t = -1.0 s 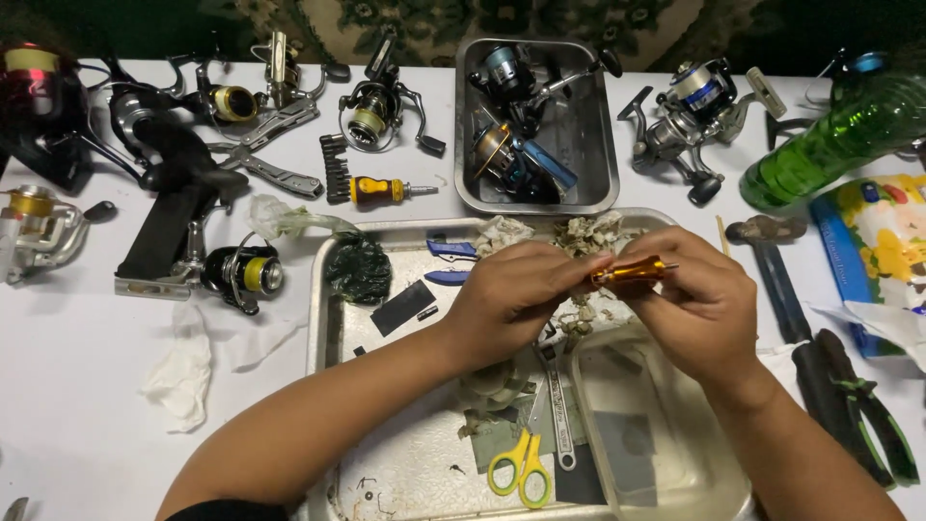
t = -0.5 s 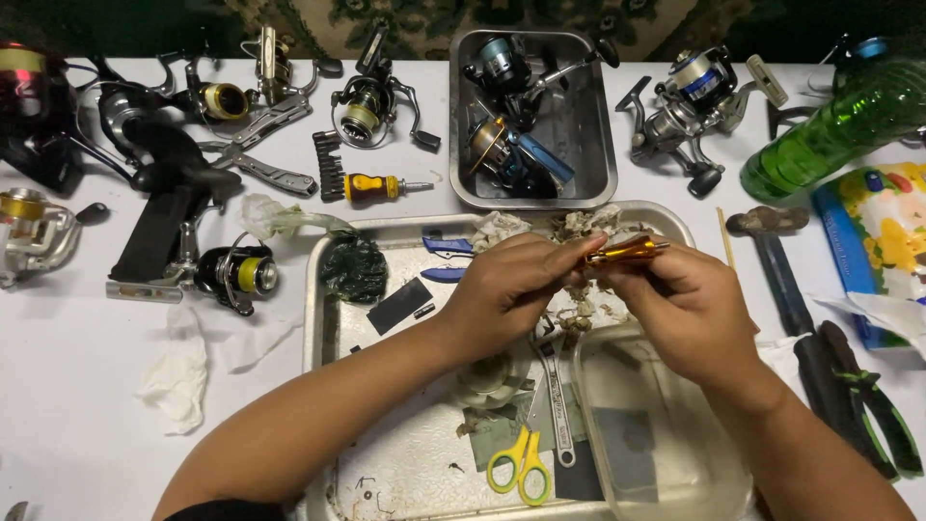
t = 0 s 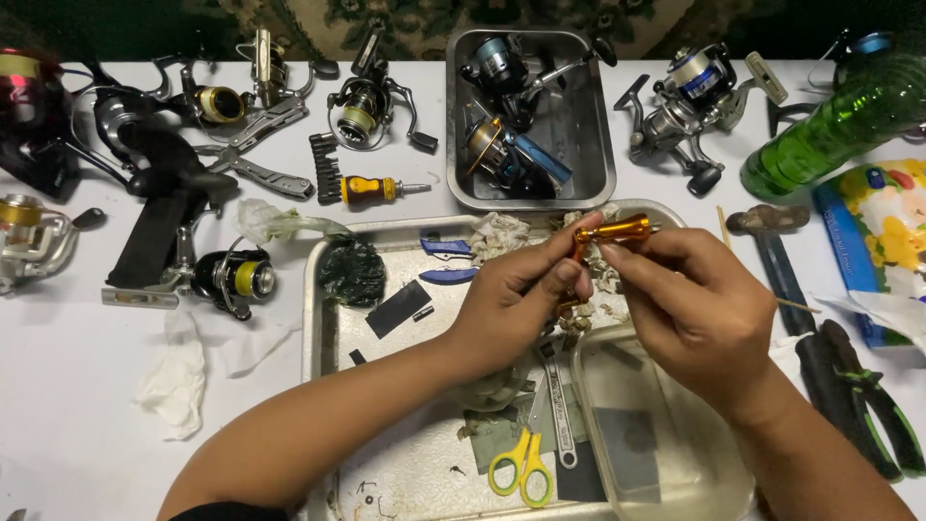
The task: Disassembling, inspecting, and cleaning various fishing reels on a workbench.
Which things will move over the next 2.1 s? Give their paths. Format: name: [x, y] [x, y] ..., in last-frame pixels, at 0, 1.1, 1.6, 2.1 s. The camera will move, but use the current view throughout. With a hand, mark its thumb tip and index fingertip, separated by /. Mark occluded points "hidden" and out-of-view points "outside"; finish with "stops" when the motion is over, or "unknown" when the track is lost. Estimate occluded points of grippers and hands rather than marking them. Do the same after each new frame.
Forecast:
orange metal reel handle: [608, 233] [620, 248] [614, 246] [564, 217]
left hand: [575, 270]/[591, 215] [586, 283]/[603, 229] [577, 273]/[604, 224] [541, 230]/[566, 202]

